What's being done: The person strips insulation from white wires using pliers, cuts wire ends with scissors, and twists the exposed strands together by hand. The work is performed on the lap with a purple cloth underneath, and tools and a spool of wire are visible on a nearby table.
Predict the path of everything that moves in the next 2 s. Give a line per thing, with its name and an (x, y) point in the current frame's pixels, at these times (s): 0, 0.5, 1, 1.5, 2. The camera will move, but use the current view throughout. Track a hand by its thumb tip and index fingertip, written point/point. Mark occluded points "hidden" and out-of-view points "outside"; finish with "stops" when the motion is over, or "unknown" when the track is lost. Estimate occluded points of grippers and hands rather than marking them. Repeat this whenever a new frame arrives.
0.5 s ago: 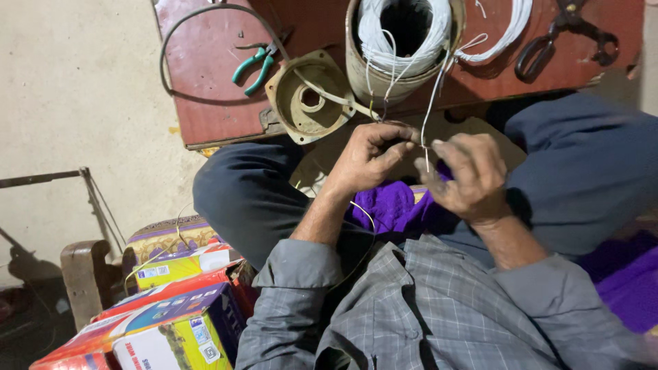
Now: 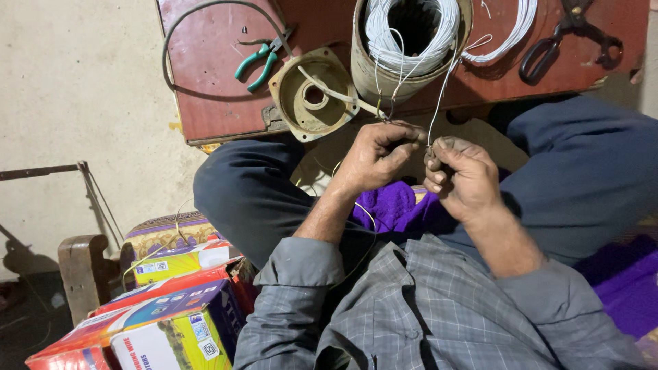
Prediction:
right hand: (443, 141)/(439, 149) (436, 146)/(444, 139) (441, 148)/(436, 150) (428, 153)/(446, 139) (438, 145)/(433, 152)

